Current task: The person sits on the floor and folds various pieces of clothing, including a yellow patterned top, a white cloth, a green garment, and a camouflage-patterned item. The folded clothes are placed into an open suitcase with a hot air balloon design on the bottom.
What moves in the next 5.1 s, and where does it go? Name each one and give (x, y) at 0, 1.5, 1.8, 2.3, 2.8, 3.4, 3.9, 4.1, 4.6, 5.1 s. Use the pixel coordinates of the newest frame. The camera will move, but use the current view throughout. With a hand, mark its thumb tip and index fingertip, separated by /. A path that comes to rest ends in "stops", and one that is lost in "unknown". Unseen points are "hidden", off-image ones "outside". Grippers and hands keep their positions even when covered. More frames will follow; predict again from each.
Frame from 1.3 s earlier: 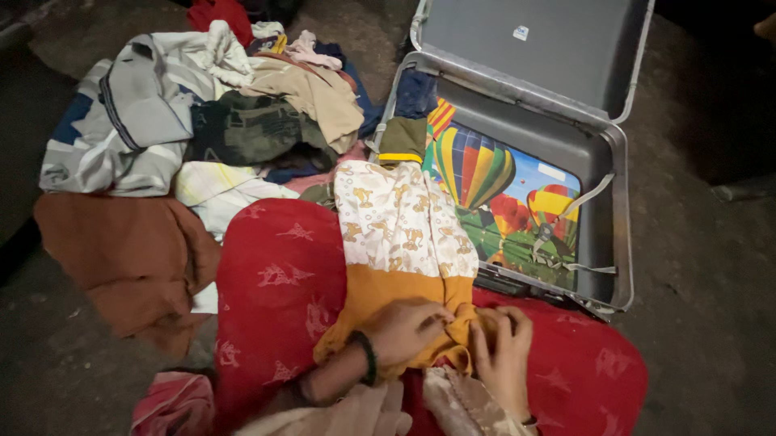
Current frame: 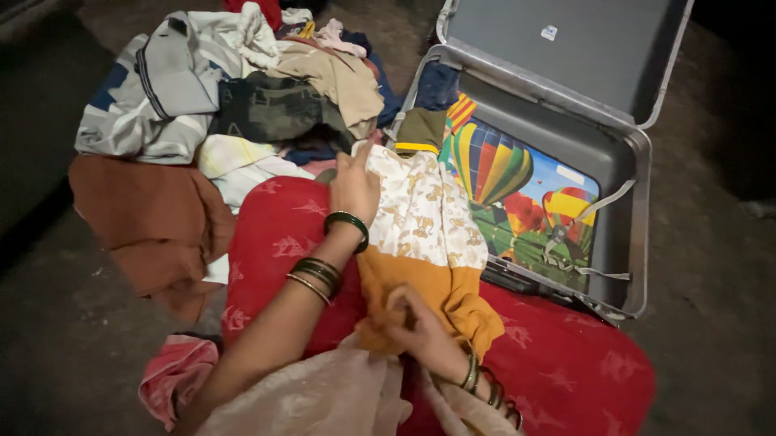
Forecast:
yellow and white patterned top: (418, 252) (434, 258) (442, 263) (444, 246) (438, 252) (438, 259) (432, 268) stops
left hand: (371, 172)/(371, 142) (388, 353)/(418, 322) (417, 318)/(415, 309) (421, 232)/(422, 246) (432, 283)/(436, 247) (431, 312)/(435, 294) (421, 328)/(414, 310) stops
right hand: (387, 323)/(388, 311) (489, 339)/(453, 314) (489, 318)/(473, 298) (504, 271)/(487, 263) (471, 280)/(456, 268) (488, 236)/(499, 253) (460, 233)/(471, 246) (465, 234)/(474, 249) (465, 238)/(479, 255) (467, 238)/(477, 255)

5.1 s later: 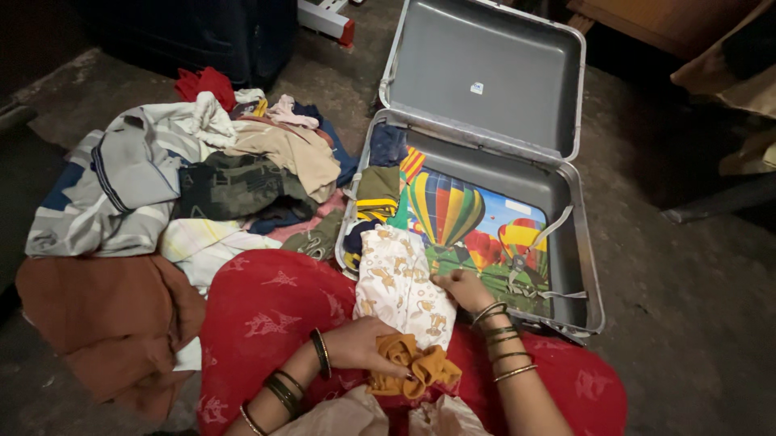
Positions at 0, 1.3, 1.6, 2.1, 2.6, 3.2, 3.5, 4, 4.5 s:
yellow and white patterned top: (405, 311) (401, 314) (397, 315) (402, 311) (403, 309) (407, 313) (404, 328) (404, 335) (401, 339)
right hand: (434, 278)/(446, 293) (451, 270)/(455, 248) (406, 261)/(410, 244) (422, 257)/(416, 265) (416, 251)/(410, 240) (435, 267)/(425, 252) (434, 336)/(424, 319) (427, 285)/(441, 261) (421, 360)/(411, 334)

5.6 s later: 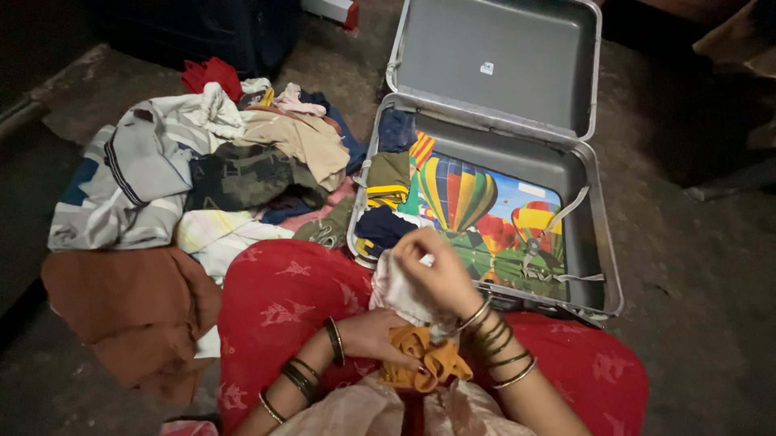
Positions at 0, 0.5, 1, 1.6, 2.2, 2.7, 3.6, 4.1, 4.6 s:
yellow and white patterned top: (416, 325) (418, 320) (438, 311) (444, 293) (477, 301) (499, 261) (452, 153) (473, 132) (479, 130)
left hand: (413, 369)/(406, 354) (412, 363)/(408, 347) (419, 343)/(429, 319) (393, 285)/(364, 234) (404, 290)/(401, 263) (438, 242)/(442, 228) (415, 160)/(419, 156) (447, 129)/(438, 124) (461, 158)/(467, 134)
right hand: (400, 255)/(401, 250) (416, 286)/(400, 274) (451, 386)/(453, 315) (458, 295)/(472, 297) (473, 305)/(473, 283) (495, 285)/(496, 259) (478, 248)/(478, 264) (478, 249)/(477, 262) (480, 248)/(480, 257)

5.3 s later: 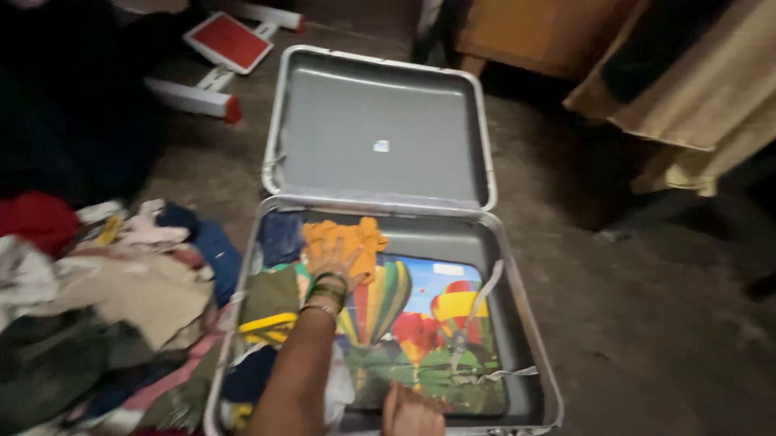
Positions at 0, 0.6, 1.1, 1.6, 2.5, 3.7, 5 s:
yellow and white patterned top: (346, 248) (316, 264) stops
small white cloth: (22, 272) (22, 272) (22, 272) (22, 272) outside (283, 403) (345, 423)
left hand: (367, 278)/(359, 248) (323, 361)/(325, 328) (166, 297)/(148, 277) (34, 309)/outside (29, 288)/(7, 296) outside outside/(299, 423)
right hand: (393, 386)/(399, 385) (402, 372)/(407, 383) (397, 370)/(405, 374) (372, 373)/(382, 376) (369, 380)/(380, 369) (353, 434)/(351, 413) outside/(373, 399)

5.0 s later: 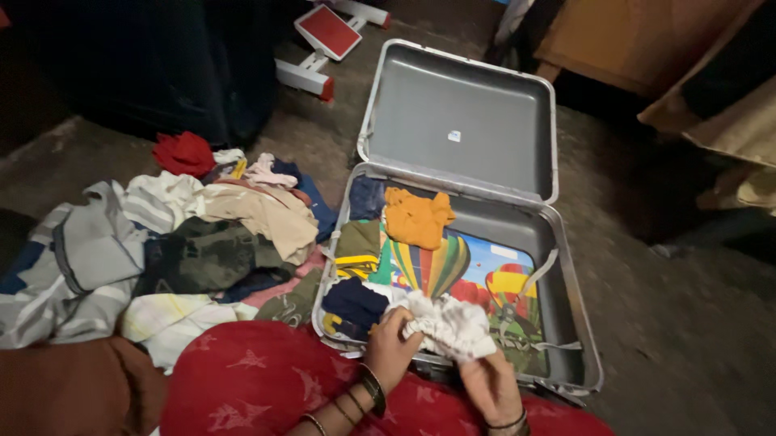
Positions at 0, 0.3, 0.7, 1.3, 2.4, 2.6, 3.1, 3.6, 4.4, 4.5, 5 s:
small white cloth: (446, 327) (420, 345) (428, 346) (437, 376) (445, 391) (432, 403) (435, 418) (426, 402) (460, 401) (456, 409) (433, 399)
left hand: (420, 332)/(412, 319) (395, 319)/(397, 299) (415, 326)/(422, 306) (412, 375)/(414, 327) (414, 366)/(426, 357) (401, 349)/(413, 356) (415, 367)/(436, 370) (395, 338)/(411, 335) (429, 381)/(440, 360) (430, 389)/(441, 365) (394, 343)/(404, 331)
right hand: (484, 344)/(468, 316) (435, 365)/(415, 338) (433, 361)/(439, 340) (460, 371)/(444, 351) (473, 370)/(454, 355) (452, 383)/(434, 365) (447, 365)/(429, 354) (455, 366)/(427, 348) (512, 360)/(454, 349) (501, 361)/(446, 357) (455, 376)/(431, 357)

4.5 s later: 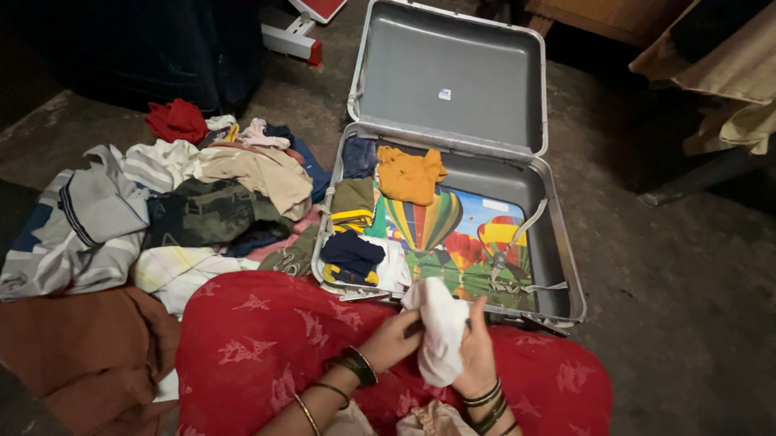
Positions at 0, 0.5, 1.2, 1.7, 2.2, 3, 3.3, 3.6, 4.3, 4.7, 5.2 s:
small white cloth: (440, 329) (415, 320) (413, 322) (423, 302) (426, 313) (438, 316) (401, 307) (411, 296) (457, 309) (441, 311) (440, 309)
left hand: (422, 333)/(432, 312) (388, 295)/(398, 285) (409, 318)/(407, 283) (378, 277)/(380, 269) (363, 267)/(370, 271) (411, 315)/(423, 304) (379, 277)/(389, 264) (356, 263)/(363, 248) (380, 285)/(389, 279) (421, 326)/(429, 318) (417, 313)/(421, 310)
right hand: (485, 299)/(434, 297) (444, 316)/(423, 304) (439, 314)/(414, 308) (488, 294)/(459, 284) (463, 305)/(445, 297) (504, 294)/(454, 281) (416, 339)/(408, 317) (450, 312)/(437, 306) (485, 308)/(470, 289) (466, 307)/(455, 290) (437, 322)/(441, 287)

